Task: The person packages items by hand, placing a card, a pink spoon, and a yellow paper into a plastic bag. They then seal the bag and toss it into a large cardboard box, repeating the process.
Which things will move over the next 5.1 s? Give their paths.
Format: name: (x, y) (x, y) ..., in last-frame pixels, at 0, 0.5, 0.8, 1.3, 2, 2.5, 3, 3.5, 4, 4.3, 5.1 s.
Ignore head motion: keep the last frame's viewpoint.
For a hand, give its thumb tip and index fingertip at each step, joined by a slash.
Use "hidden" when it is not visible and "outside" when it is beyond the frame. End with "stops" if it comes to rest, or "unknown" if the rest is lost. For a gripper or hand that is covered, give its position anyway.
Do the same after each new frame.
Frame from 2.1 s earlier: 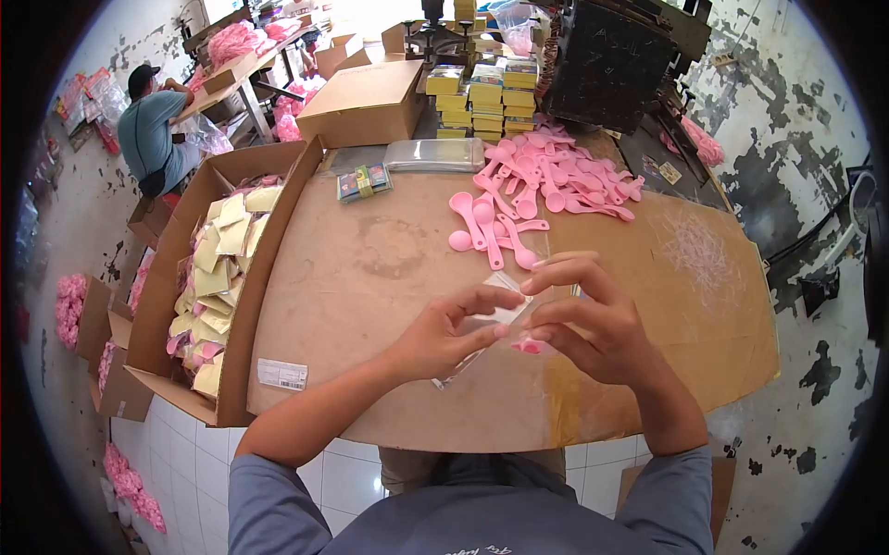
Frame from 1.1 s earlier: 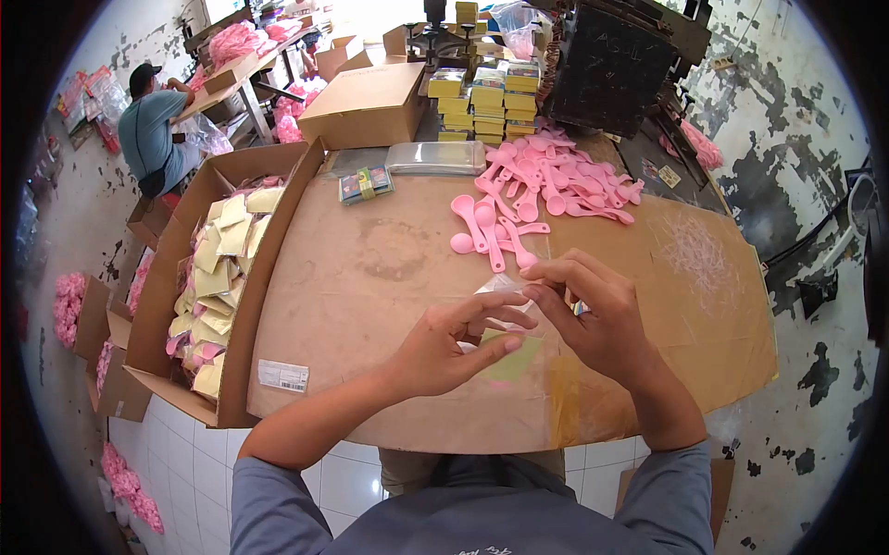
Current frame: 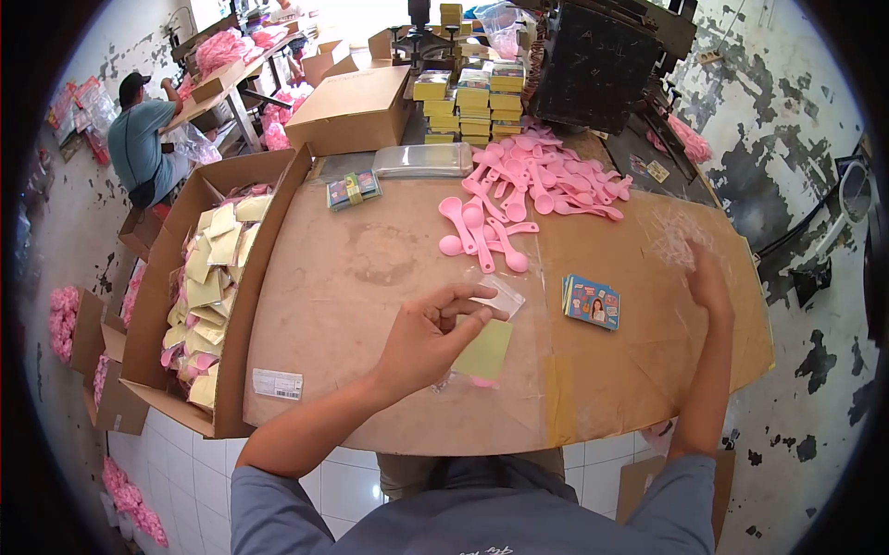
clear packet with yellow-backed card and pink spoon: (482, 347) (488, 344) (482, 350) (496, 334) (500, 329) (503, 334) (498, 326) (385, 217) hidden hidden hidden
clear plastic bag: (475, 322) (475, 322) (475, 322) (475, 322) (475, 322) (475, 322) (475, 322) (475, 322) (471, 329) (471, 327) (465, 342)
blue picture card with yellow back: (593, 302) (593, 302) (593, 302) (593, 302) (593, 302) (593, 302) (593, 302) (593, 302) (593, 300) (594, 289) (535, 287)
left hand: (487, 319)/(491, 295) (484, 302)/(493, 291) (462, 285)/(471, 275) (479, 297)/(487, 280) (463, 311)/(483, 297) (476, 309)/(485, 302) (474, 296)/(478, 282) (382, 233)/(385, 218) (467, 310)/(457, 293) (468, 309)/(464, 296) (477, 309)/(480, 311)
right hand: (693, 253)/(685, 236) (548, 327)/(543, 292) (500, 339)/(496, 320) (516, 320)/(510, 307) (532, 305)/(521, 297) (528, 306)/(521, 301) (521, 319)/(512, 298) (564, 278)/(561, 258) (594, 295)/(597, 285) (594, 279)/(595, 272) (538, 297)/(530, 274)

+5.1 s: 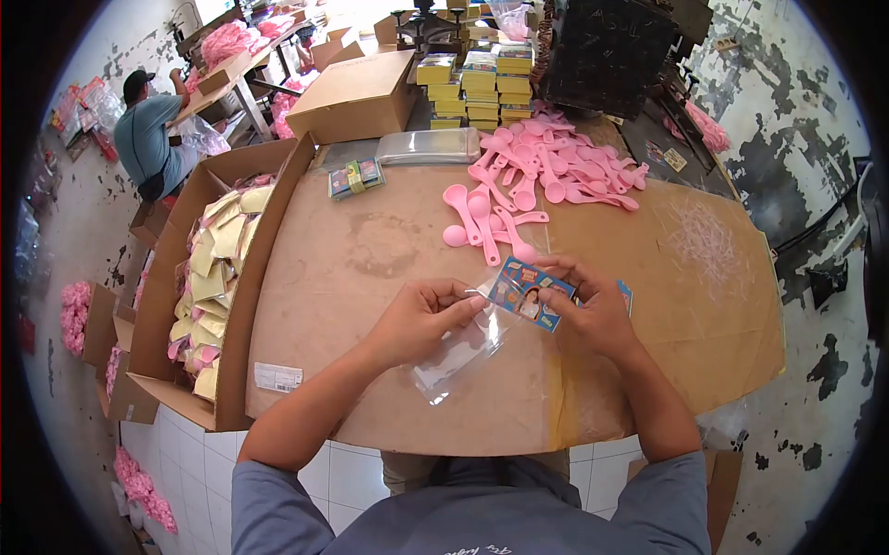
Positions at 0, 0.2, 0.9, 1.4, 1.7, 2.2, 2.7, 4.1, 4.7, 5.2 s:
clear plastic bag: (461, 344) (460, 341) (472, 333) (463, 343) (468, 337) (481, 348) (472, 354) (495, 357) (497, 342) (486, 338)
blue picture card with yellow back: (532, 293) (536, 287) (487, 328) (462, 348) (464, 341) (476, 359) (464, 372) (488, 373) (495, 355) (481, 349)
pink plastic spoon: (513, 236) (513, 236) (513, 236) (522, 230) (534, 264) (516, 298) (476, 360) hidden hidden (487, 359)
left hand: (478, 306)/(483, 307) (483, 307)/(487, 307) (490, 314)/(494, 310) (483, 316)/(492, 301) (485, 310)/(494, 293) (491, 312)/(501, 302) (491, 315)/(507, 298) (491, 331)/(499, 300) (482, 303)/(489, 277) (474, 295)/(481, 275)
right hand: (544, 294)/(537, 269) (551, 290)/(544, 259) (523, 316)/(519, 303) (519, 232)/(515, 221) (531, 249)/(533, 214) (527, 282)/(542, 243) (514, 336)/(513, 321) (585, 256)/(587, 251) (701, 235)/(699, 201) (725, 233)/(726, 211)

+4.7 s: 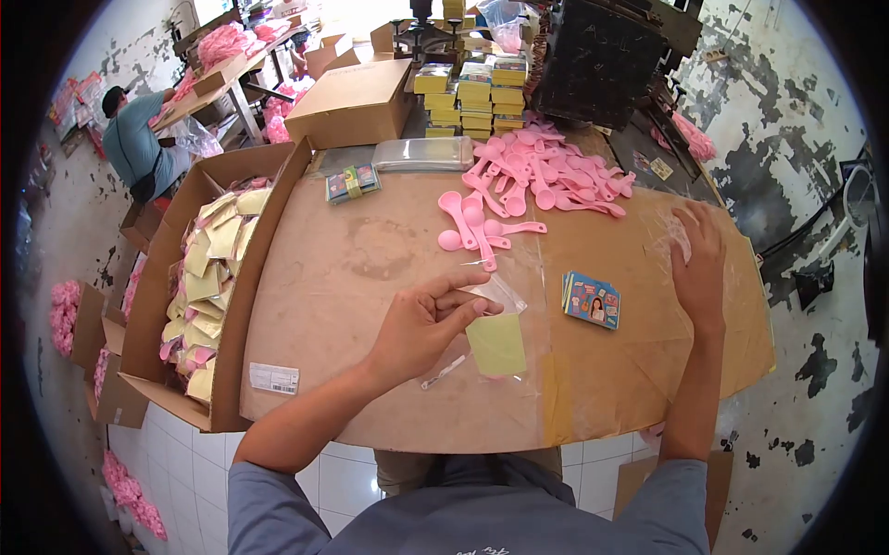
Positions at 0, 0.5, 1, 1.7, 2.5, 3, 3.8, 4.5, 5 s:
clear plastic bag: (495, 337) (485, 334) (493, 327) (504, 333) (502, 319) (310, 164) hidden hidden hidden
blue picture card with yellow back: (496, 345) (486, 341) (495, 329) (504, 335) (502, 317) (299, 166) hidden hidden hidden
pink plastic spoon: hidden (483, 354) (495, 345) (499, 351) (500, 339) (329, 169) hidden hidden hidden
clear plastic bag: (465, 337) (465, 337) (465, 337) (465, 337) (465, 337) (465, 337) (473, 318) (475, 268) (475, 324)
blue picture card with yellow back: (593, 301) (593, 301) (593, 301) (593, 301) (593, 301) (593, 301) (585, 287) (515, 330) (548, 270)
left hand: (479, 301)/(485, 278) (472, 294)/(477, 275) (469, 290)/(477, 274) (474, 304)/(486, 290) (473, 297)/(482, 281) (293, 206)/(334, 184) (469, 303)/(463, 292) (447, 268)/(444, 246) (474, 302)/(468, 264)
right hand: (685, 238)/(684, 206) (709, 237)/(710, 215) (507, 324)/(497, 296) (531, 303)/(521, 296) (524, 320)/(512, 291) (565, 275)/(559, 251) (600, 291)/(599, 282) (523, 334)/(513, 319) (555, 273)/(557, 249)

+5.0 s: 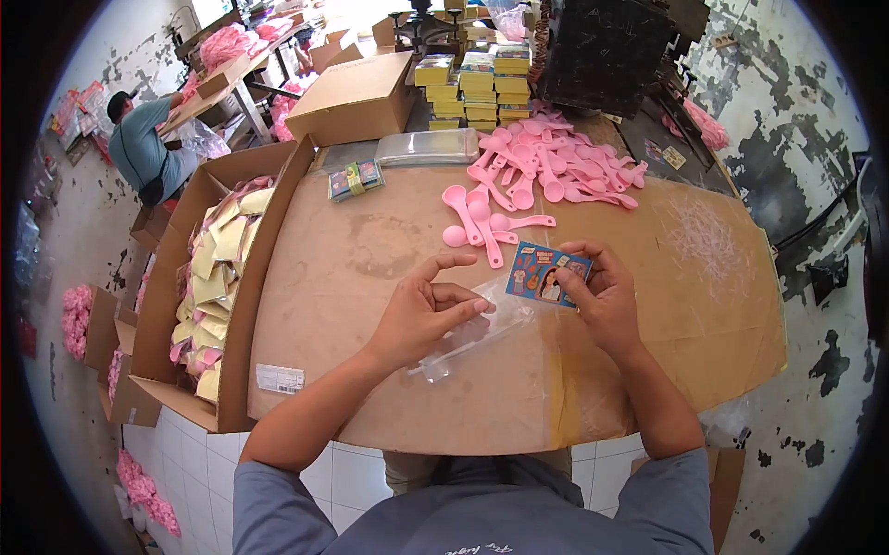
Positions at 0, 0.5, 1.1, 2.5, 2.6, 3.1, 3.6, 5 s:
clear plastic bag: (472, 330) (476, 337) (463, 333) (471, 329) (470, 333) (471, 348) (478, 345) (487, 359)
blue picture card with yellow back: (547, 275) (519, 317) (474, 309) (468, 327) (466, 332) (468, 355) (472, 354) (476, 374)
pink plastic spoon: (486, 233) (486, 233) (486, 233) (528, 292) (526, 297) (508, 316) (500, 322) (571, 294)
left hand: (478, 302)/(472, 261) (492, 326)/(493, 285) (477, 302)/(479, 275) (482, 309)/(487, 290) (483, 310)/(488, 292) (490, 324)/(497, 311) (488, 324)/(492, 291) (503, 345)/(505, 339)
right hand: (562, 271)/(564, 246) (530, 305)/(526, 279) (518, 296)/(514, 282) (564, 272)/(555, 273) (561, 279)/(552, 278) (534, 287)/(515, 241) (508, 333)/(506, 326) (615, 231)/(597, 224)

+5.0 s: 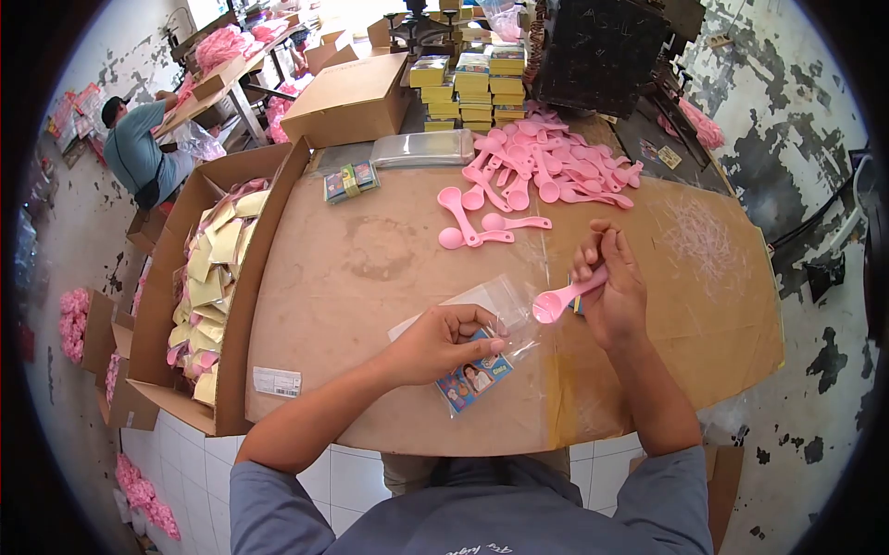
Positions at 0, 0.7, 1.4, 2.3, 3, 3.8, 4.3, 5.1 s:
clear plastic bag: (483, 361) (481, 370) (502, 342) (483, 375) (492, 355) (494, 343) (496, 338) (506, 341)
blue picture card with yellow back: (472, 376) (470, 388) hidden (482, 392) (492, 368) (494, 358) (496, 351) (506, 351)
pink plastic spoon: (567, 294) (513, 344) (516, 345) hidden (478, 341) (483, 331) (486, 324) (496, 319)
left hand: (500, 346)/(502, 340) (502, 348)/(515, 339) (492, 344)/(509, 306) (487, 342)/(494, 297) (481, 313)/(492, 281) (478, 304)/(490, 301) stops
right hand: (611, 232)/(592, 224) (565, 285)/(504, 262) (536, 338)/(523, 327) (503, 316)/(504, 293) (731, 267)/(730, 233) (671, 227)/(672, 202) (521, 311)/(511, 299) (532, 309)/(522, 295)

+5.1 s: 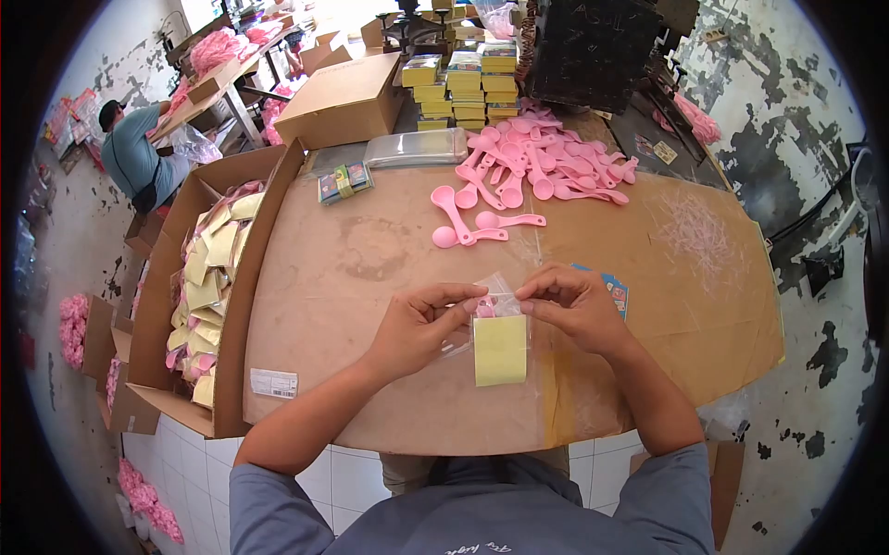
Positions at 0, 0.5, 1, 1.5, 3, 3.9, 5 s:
clear plastic bag: (500, 340) (496, 316) hidden hidden hidden hidden hidden
blue picture card with yellow back: (500, 350) (496, 326) hidden hidden hidden hidden hidden
pink plastic spoon: (489, 318) (485, 298) hidden hidden hidden hidden hidden
clear plastic bag: (433, 328) (433, 328) (433, 328) (458, 324) (460, 335) (444, 346) (447, 346)
blue picture card with yellow back: (606, 294) (606, 294) (606, 294) (602, 296) (533, 289) (457, 341) (460, 344)
pink plastic spoon: (508, 221) (508, 221) (508, 221) (508, 221) (508, 221) (508, 221) (507, 301)
left hand: (471, 305)/(483, 294) (475, 317)/(480, 305) (440, 278)/(433, 258) (456, 299)/(449, 292) (473, 307)/(464, 268) (471, 315)/(473, 283) (475, 311)/(481, 295)
right hand: (526, 307)/(516, 293) (521, 322)/(509, 293) (595, 279)/(598, 254) (611, 286)/(613, 273) (541, 281)/(542, 271) (513, 302)/(506, 291) (532, 278)/(519, 255)

